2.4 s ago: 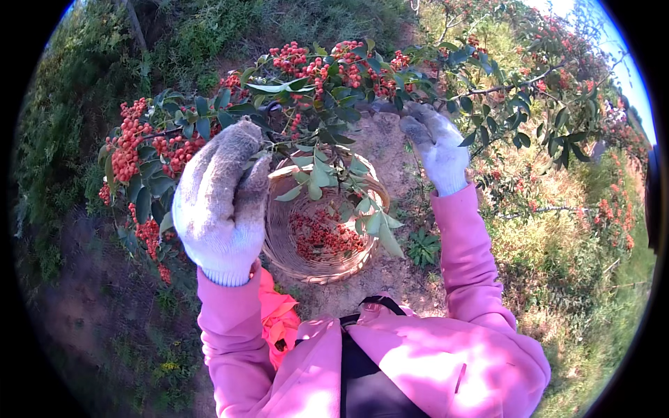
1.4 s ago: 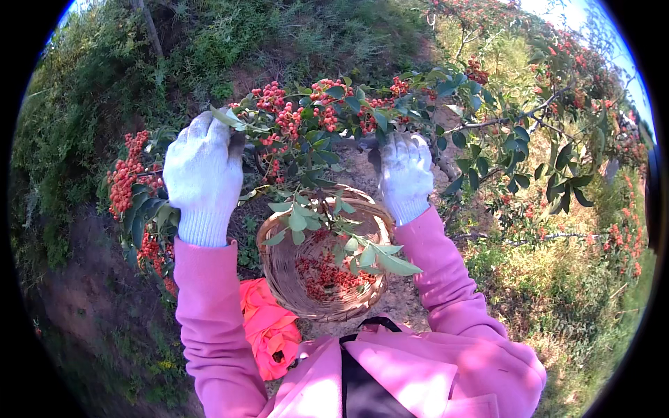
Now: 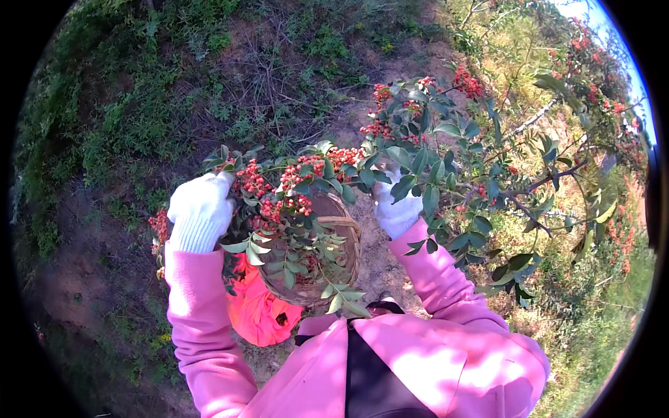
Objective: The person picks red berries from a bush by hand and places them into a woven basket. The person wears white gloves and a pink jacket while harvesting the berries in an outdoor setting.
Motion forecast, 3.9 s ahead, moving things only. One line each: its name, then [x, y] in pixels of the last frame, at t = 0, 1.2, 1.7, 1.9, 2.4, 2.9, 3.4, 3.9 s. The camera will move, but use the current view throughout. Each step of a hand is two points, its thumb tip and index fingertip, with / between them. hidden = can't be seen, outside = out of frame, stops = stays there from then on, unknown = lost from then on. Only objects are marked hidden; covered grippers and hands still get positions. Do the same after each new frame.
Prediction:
leafy branch with red berries: [361, 169] [394, 219] [406, 211] [402, 211] [395, 193] [411, 204] [412, 200] [410, 195]
bunch of red berries: [467, 83] [467, 83] [482, 141] [479, 161] hidden hidden hidden hidden
left hand: [227, 199]/[223, 181] [505, 163]/[520, 113] [486, 150]/[494, 128] [481, 172]/[483, 152] [566, 154]/[548, 127] [531, 124]/[506, 102] [496, 137]/[488, 122] [478, 152]/[474, 131]
right hand: [375, 181]/[374, 174] [387, 244]/[385, 229] [387, 241]/[385, 225] [385, 240]/[382, 223] [382, 233]/[381, 216] [389, 242]/[389, 226] [388, 241]/[388, 224] [385, 234]/[384, 217]

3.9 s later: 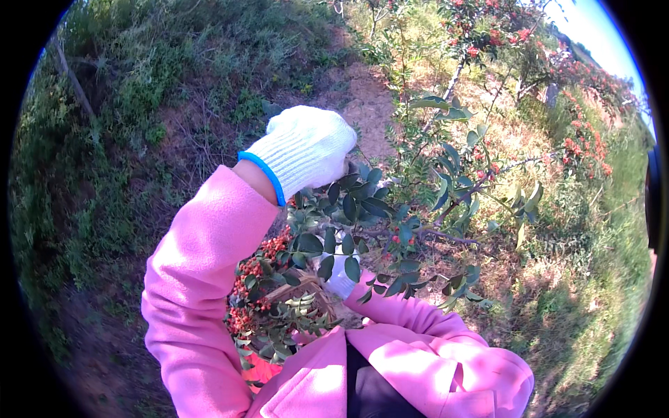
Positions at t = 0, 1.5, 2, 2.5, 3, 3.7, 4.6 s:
leafy branch with red berries: [319, 225] [302, 232] [312, 234] [320, 225] stops
bunch of red berries: hidden [278, 160] [278, 160] [278, 160] [296, 146] [320, 127] hidden
left hand: [331, 164]/[327, 148] [279, 361]/[278, 349] [221, 355]/[220, 333] [334, 123]/[325, 116] [347, 127]/[333, 120] [321, 143]/[320, 135] [307, 170]/[304, 165]
right hand: [308, 265]/[304, 251] [322, 236]/[317, 224] [322, 253]/[313, 231] [318, 261]/[311, 239] [317, 254]/[311, 236] [315, 250]/[309, 235] [322, 248]/[315, 239]

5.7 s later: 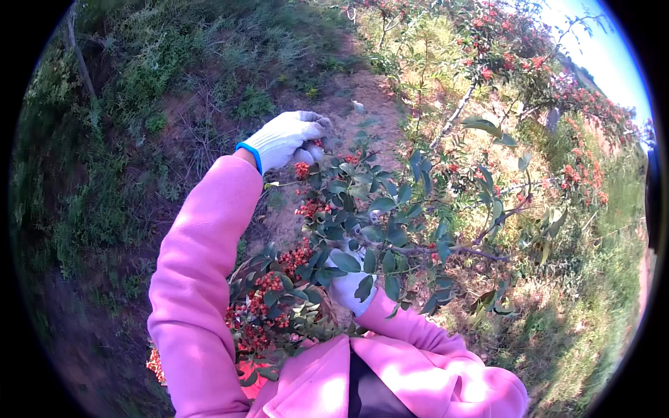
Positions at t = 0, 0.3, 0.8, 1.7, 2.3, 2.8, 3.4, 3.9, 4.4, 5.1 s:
bunch of red berries: [317, 142] [336, 153] [334, 157] hidden hidden [286, 162] [272, 167] [258, 173] [302, 173] [291, 182]
left hand: [324, 127]/[327, 126] [353, 147]/[357, 150] [351, 153]/[347, 157] [342, 152]/[334, 157] [322, 123]/[320, 123] [290, 146]/[293, 152] [310, 168]/[308, 159] [253, 151]/[260, 155] [295, 162]/[301, 157] [302, 160]/[308, 159]
right hand: [327, 266]/[321, 259] [323, 264]/[320, 258] [325, 260]/[323, 251] [325, 265]/[321, 256] [329, 260]/[324, 252] [334, 272]/[332, 255] [332, 270]/[329, 252] [335, 266]/[331, 249] [341, 267]/[334, 254] [316, 257]/[316, 256]

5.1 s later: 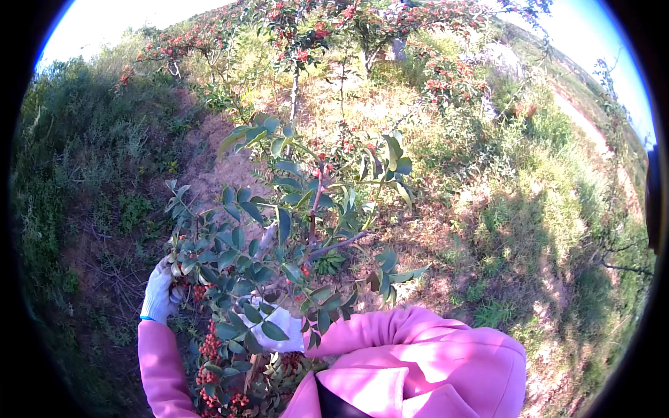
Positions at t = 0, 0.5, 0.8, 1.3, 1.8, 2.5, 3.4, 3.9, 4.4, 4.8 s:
leafy branch with red berries: [238, 298] [229, 310] [238, 306] [244, 304] [242, 301] [238, 300] [242, 305] [239, 304] [210, 307] [207, 311]
bunch of red berries: [180, 282] [172, 305] [132, 294] [180, 270] [168, 252] [147, 303] [174, 289] hidden hidden hidden
left hand: [171, 261]/[176, 255] [167, 296]/[167, 301] [114, 276]/[129, 283] [175, 253]/[181, 251] [175, 254]/[178, 247] [133, 270]/[146, 276] [172, 268]/[178, 266] [173, 276]/[170, 268] [100, 382]/[106, 363] [324, 413]/[312, 414]
right hand: [243, 328]/[244, 328] [242, 333]/[236, 325] [252, 327]/[243, 325] [261, 327]/[249, 319] [258, 323]/[245, 312] [255, 319]/[245, 315] [256, 330]/[240, 319] [253, 328]/[248, 323] [237, 314]/[219, 299] [239, 305]/[220, 300]

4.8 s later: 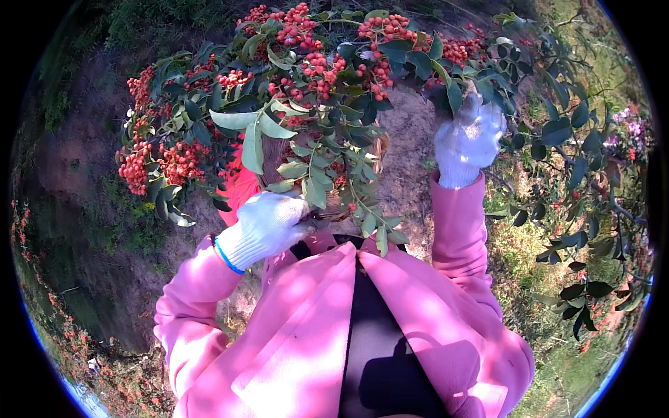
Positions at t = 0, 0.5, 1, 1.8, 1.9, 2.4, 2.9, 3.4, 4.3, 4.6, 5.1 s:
leafy branch with red berries: [439, 65] [451, 80] [448, 98] [454, 92] [452, 92] [457, 88] [456, 96] [459, 82] [464, 82] stops
bunch of red berries: hidden [480, 31] [480, 31] [472, 14] [463, 16] outside outside outside [521, 31] [523, 31] hidden
left hand: [308, 232]/[300, 215] [331, 261]/[341, 238] [449, 9]/[426, 4] [472, 39]/[445, 34] [461, 41]/[436, 36] outside [487, 17]/[489, 22] outside/[479, 2] [532, 47]/[528, 50] [527, 49]/[524, 53] [515, 50]/[508, 48]
right hand: [451, 106]/[474, 86] [442, 119]/[454, 99] [441, 140]/[448, 114] [433, 135]/[440, 109] [435, 135]/[443, 109] [431, 120]/[441, 98] [428, 120]/[438, 102] [430, 115]/[442, 92] [441, 104]/[440, 95] [440, 106]/[439, 98] [440, 98]/[439, 95]

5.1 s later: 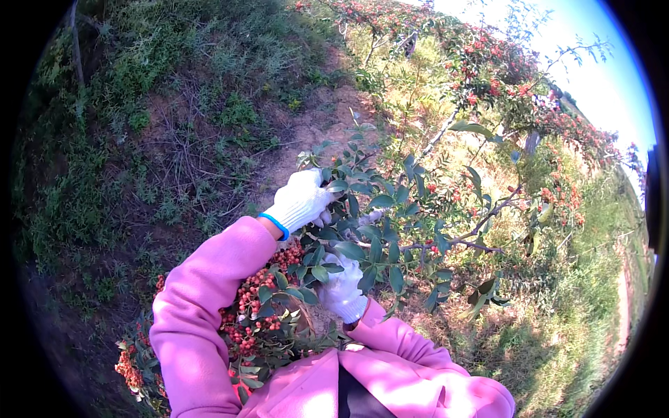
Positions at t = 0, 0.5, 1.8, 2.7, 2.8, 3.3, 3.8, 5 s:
bunch of red berries: hidden hidden [306, 216] [295, 211] [294, 213] [290, 219] [283, 220] hidden
left hand: [336, 195]/[331, 193] [318, 201]/[319, 201] [305, 205]/[309, 205] [303, 215]/[302, 219] [300, 214]/[301, 217] [300, 223]/[303, 225] [295, 223]/[297, 229] [312, 212]/[318, 218]

